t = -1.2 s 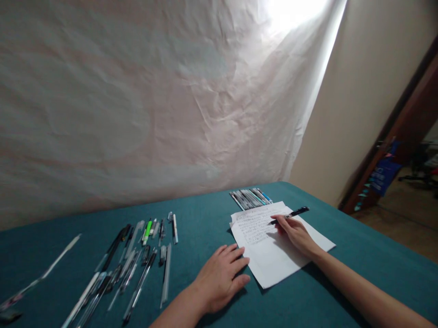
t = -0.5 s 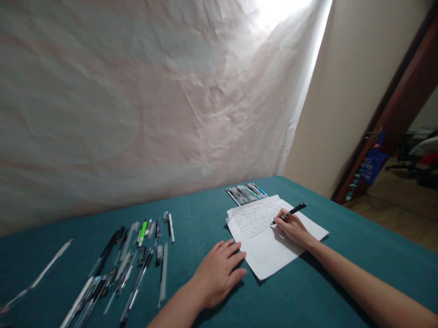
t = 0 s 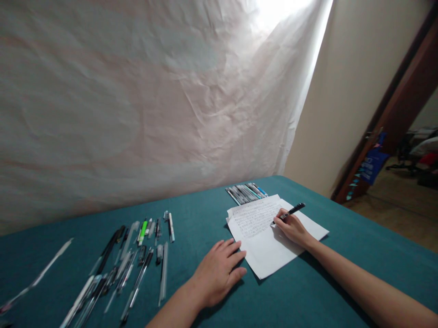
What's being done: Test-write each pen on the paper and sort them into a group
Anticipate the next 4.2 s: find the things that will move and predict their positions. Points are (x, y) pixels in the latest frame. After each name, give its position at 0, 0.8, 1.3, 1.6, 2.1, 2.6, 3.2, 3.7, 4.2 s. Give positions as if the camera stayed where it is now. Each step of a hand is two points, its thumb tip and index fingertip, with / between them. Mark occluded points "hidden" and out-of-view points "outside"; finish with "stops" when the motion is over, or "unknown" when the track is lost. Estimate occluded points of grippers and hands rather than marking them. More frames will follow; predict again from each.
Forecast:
black pen: (288, 213) (288, 213) (288, 214) (289, 214) (285, 225) (271, 230) (271, 233) (262, 195) (263, 185)
right hand: (276, 219)/(279, 223) (276, 220)/(279, 224) (276, 221)/(279, 224) (276, 219)/(280, 223) (275, 220)/(270, 213) (276, 227)/(264, 221) (276, 229)/(268, 228) (265, 195)/(259, 184) (264, 188)/(265, 186)

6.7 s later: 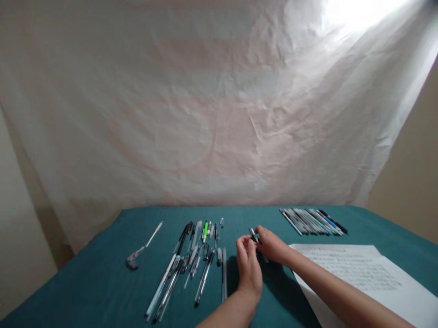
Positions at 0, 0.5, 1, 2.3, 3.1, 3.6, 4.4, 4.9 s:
white pen barrel: (258, 242) (262, 247) (264, 234) (269, 237) (268, 238) (266, 238) (265, 236) (275, 239)
thin dark ink refill: (254, 239) (257, 239) (261, 225) (284, 201) (271, 210) hidden hidden hidden
left hand: (250, 241)/(251, 240) (254, 244)/(247, 237) (268, 247)/(266, 240) (271, 250)/(269, 245) (271, 250)/(269, 245) (269, 252)/(267, 246) (268, 249)/(268, 246) (273, 253)/(273, 247)
right hand: (256, 242)/(255, 235) (259, 244)/(258, 246) (260, 232)/(262, 234) (283, 202)/(282, 206) (271, 213)/(269, 218) (231, 226)/(227, 225) (254, 225)/(253, 226) (290, 217)/(284, 215)

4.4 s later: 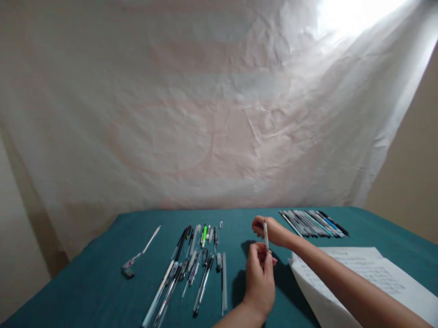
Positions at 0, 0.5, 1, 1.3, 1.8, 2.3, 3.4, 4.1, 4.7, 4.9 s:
white pen barrel: (266, 240) (275, 243) (278, 245) (279, 247) (276, 243) (274, 244) (273, 242) (273, 242) (274, 241) (300, 244)
left hand: (270, 254)/(269, 250) (274, 258)/(275, 252) (276, 258)/(276, 252) (277, 260)/(278, 253) (277, 257)/(277, 250) (278, 256)/(276, 251) (276, 255)/(275, 250) (276, 255)/(275, 250) (280, 255)/(277, 248) (297, 270)/(300, 259)
right hand: (255, 228)/(253, 229) (291, 220)/(285, 218) (290, 227)/(285, 227) (292, 233)/(288, 235) (289, 234)/(288, 237) (278, 228)/(273, 228) (277, 224)/(269, 224) (276, 224)/(269, 226) (277, 247)/(267, 238) (301, 245)/(289, 237)

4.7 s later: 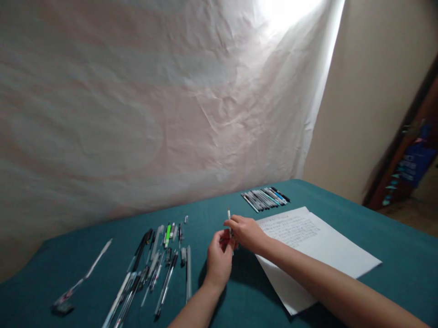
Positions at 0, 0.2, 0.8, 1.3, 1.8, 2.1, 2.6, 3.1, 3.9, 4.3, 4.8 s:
white pen barrel: (230, 226) (251, 222) (324, 220) (321, 217) (306, 206) (303, 214) (308, 226) (314, 223) stops
white handwritten paper sheets: (307, 253) (307, 253) (307, 253) (300, 254) (290, 245) (297, 246) stops
left hand: (234, 237)/(232, 231) (246, 246)/(249, 236) (263, 274)/(270, 268) (264, 274)/(270, 269) (262, 271)/(269, 265) stops
right hand: (233, 230)/(225, 225) (252, 223)/(242, 218) (312, 219)/(306, 218) (312, 218)/(314, 211) (301, 205)/(302, 197) (295, 213)/(287, 210) (296, 230)/(294, 230) (300, 226)/(305, 232) stops

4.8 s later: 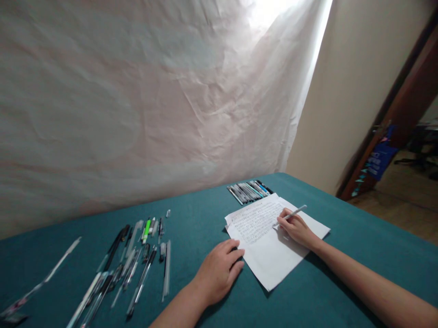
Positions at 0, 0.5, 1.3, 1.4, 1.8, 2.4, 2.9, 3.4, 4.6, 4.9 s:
white pen barrel: (291, 215) (290, 214) (292, 215) (295, 213) (293, 214) (291, 220) (255, 235) (221, 253) (216, 253) (210, 243)
small clear pen cap: (168, 213) (168, 213) (168, 213) (168, 213) (168, 213) (184, 217) (201, 221) (194, 232) (198, 232) (193, 233)
left hand: (242, 265)/(247, 254) (242, 265)/(247, 254) (242, 265)/(247, 254) (242, 265)/(247, 254) (219, 242)/(223, 235) (170, 212)/(174, 214) (200, 219)/(202, 214) (196, 229)/(196, 227) (200, 229)/(200, 227) (194, 229)/(193, 228)
right hand: (279, 219)/(283, 224) (279, 219)/(283, 224) (281, 219)/(284, 223) (282, 217)/(285, 222) (280, 218)/(282, 223) (282, 217)/(276, 221) (245, 235)/(239, 237) (224, 254)/(210, 249) (218, 254)/(203, 248) (219, 246)/(214, 246)

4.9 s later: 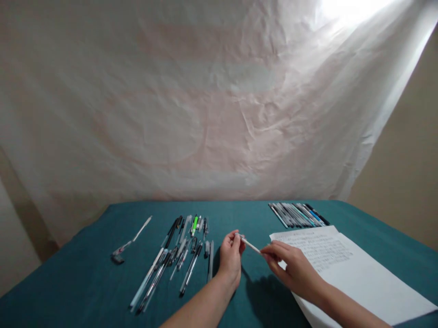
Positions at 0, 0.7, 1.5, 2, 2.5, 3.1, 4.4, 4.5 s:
white pen barrel: (260, 252) (270, 212) (275, 217) stops
translucent gray pen barrel: (211, 261) (211, 261) (211, 261) (209, 266) (228, 256) (247, 244) (244, 235) (232, 223)
thin clear ink refill: (210, 276) (210, 276) (210, 276) hidden hidden hidden (251, 245) (248, 239)
left hand: (240, 234)/(238, 233) (245, 236)/(241, 234) (236, 217)/(237, 227) unknown
right hand: (268, 260)/(261, 257) (278, 216)/(277, 218) (240, 250)/(241, 255) (207, 292)/(206, 295) (232, 282)/(233, 286) (262, 260)/(252, 264) (262, 256)/(257, 257) (263, 252)/(257, 254)

